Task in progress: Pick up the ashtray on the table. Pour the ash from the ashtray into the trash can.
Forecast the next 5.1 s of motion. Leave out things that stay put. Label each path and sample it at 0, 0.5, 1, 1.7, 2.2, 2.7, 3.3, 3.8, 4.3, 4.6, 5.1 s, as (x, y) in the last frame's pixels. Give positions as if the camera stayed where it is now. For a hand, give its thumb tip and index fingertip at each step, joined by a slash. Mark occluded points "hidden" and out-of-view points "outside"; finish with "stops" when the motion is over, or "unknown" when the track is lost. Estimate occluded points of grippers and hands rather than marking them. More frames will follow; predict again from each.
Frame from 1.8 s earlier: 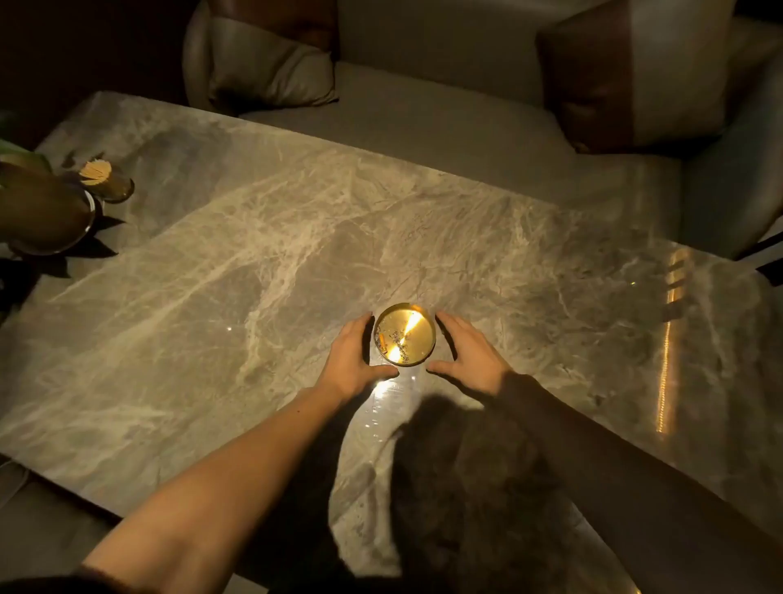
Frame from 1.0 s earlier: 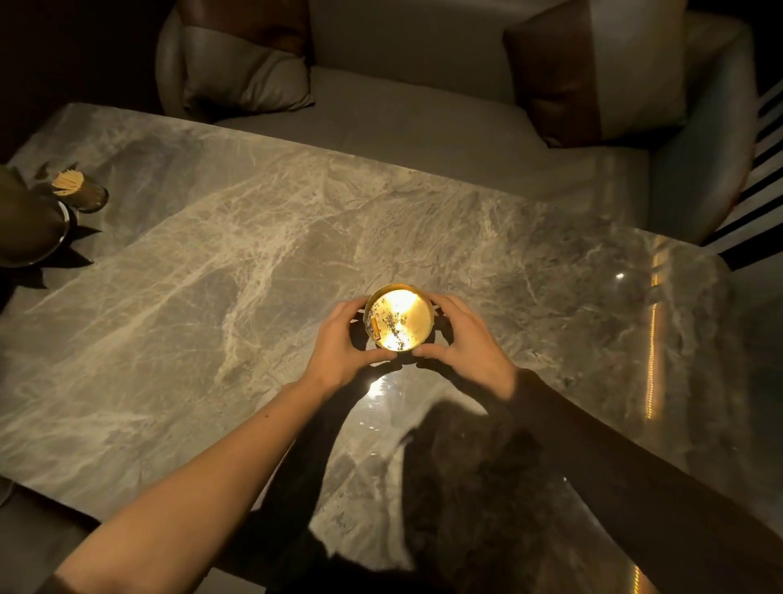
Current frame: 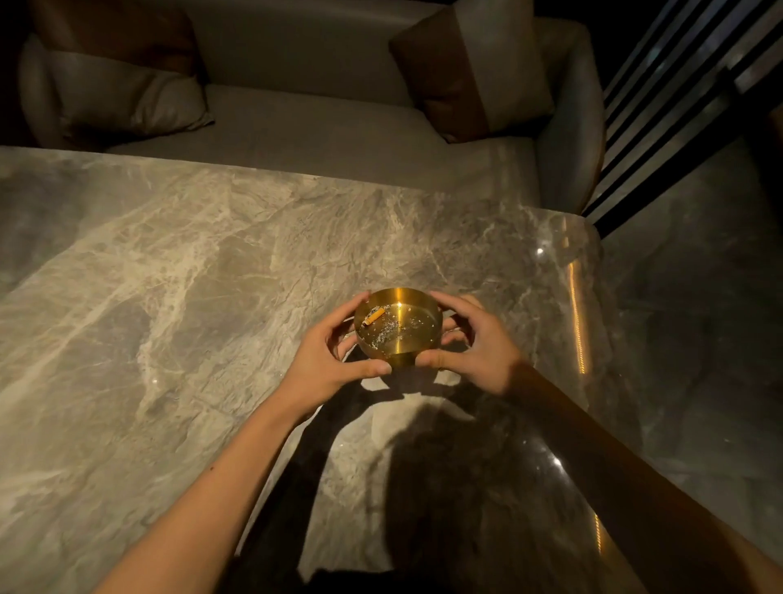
round gold metal ashtray: (399, 326) (402, 340) (571, 371) (722, 388) (706, 405) (651, 409) (590, 414) (570, 414) (561, 411) stops
left hand: (387, 377)/(371, 301) (383, 385)/(374, 330) (572, 419)/(535, 356) (715, 424)/(682, 367) (714, 423)/(680, 390) (656, 419)/(644, 404) (590, 416)/(567, 409) (568, 411)/(556, 408) (560, 408)/(546, 409) (554, 402)/(549, 411) (554, 408)/(540, 402)
right hand: (415, 364)/(426, 291) (424, 376)/(431, 326) (595, 409)/(596, 357) (752, 422)/(749, 382) (726, 425)/(726, 404) (664, 421)/(655, 408) (604, 416)/(601, 413) (581, 415)/(577, 413) (570, 412)/(567, 412) stops

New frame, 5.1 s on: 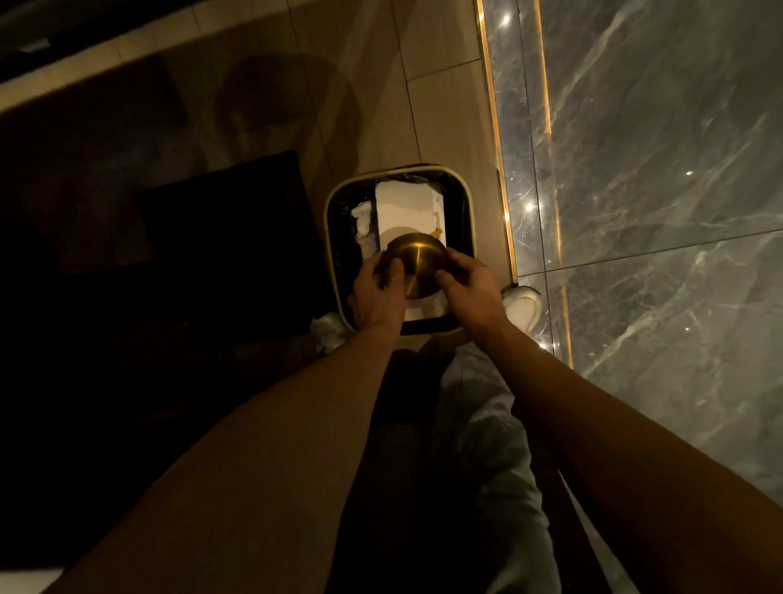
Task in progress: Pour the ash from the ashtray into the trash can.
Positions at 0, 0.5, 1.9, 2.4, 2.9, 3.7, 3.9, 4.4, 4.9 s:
round gold metal ashtray: (417, 265) (416, 261) (422, 256) (421, 258) (422, 262) (418, 263) (413, 265) (419, 262) (421, 240)
left hand: (403, 264)/(386, 252) (430, 301)/(382, 237) (439, 299)/(409, 222) (438, 301)/(410, 234) (441, 303)/(413, 239) (437, 302)/(409, 239) (437, 306)/(409, 235) (438, 303)/(415, 238) (439, 285)/(400, 208)
right hand: (439, 272)/(438, 250) (440, 272)/(439, 238) (444, 277)/(433, 231) (429, 265)/(423, 217) (434, 257)/(433, 208) (428, 263)/(423, 212) (418, 274)/(409, 226) (422, 279)/(415, 231) (452, 249)/(448, 215)

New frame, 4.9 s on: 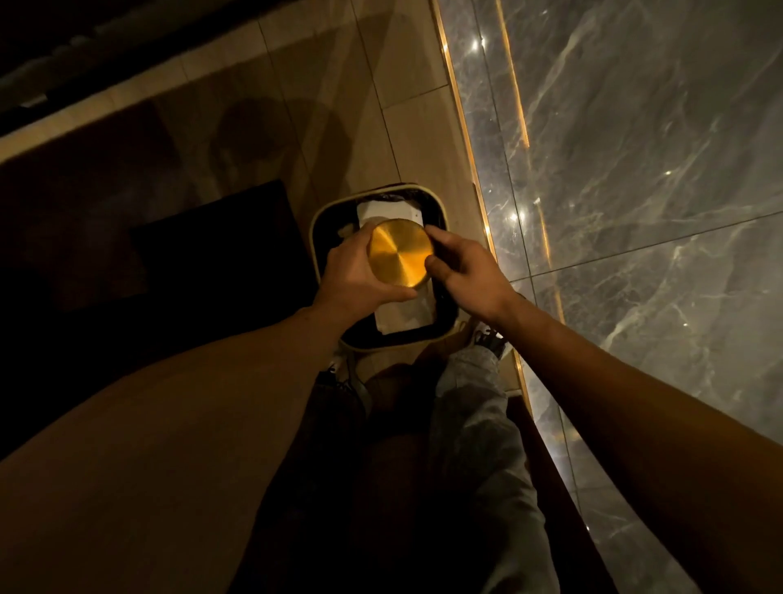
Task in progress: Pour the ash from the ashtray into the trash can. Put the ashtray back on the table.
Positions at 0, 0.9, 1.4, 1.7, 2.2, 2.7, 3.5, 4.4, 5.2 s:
round gold metal ashtray: (400, 254) (422, 320) (435, 311) (448, 307) hidden hidden hidden hidden hidden
left hand: (419, 293)/(379, 225) (393, 301)/(396, 302) (446, 370)/(405, 283) (468, 378)/(414, 271) unknown
right hand: (428, 260)/(423, 229) (451, 298)/(444, 295) (475, 295)/(466, 279) (474, 334)/(486, 270) unknown

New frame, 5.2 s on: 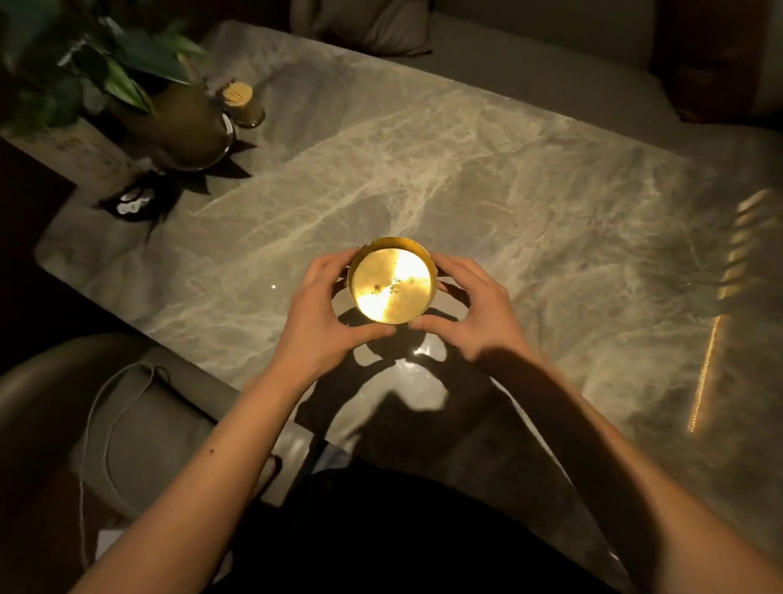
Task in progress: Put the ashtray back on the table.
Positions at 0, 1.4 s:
round gold metal ashtray: (391, 280) (107, 247)
left hand: (397, 334)/(364, 252) (117, 278)/(86, 242)
right hand: (410, 326)/(423, 257) (119, 268)/(131, 223)

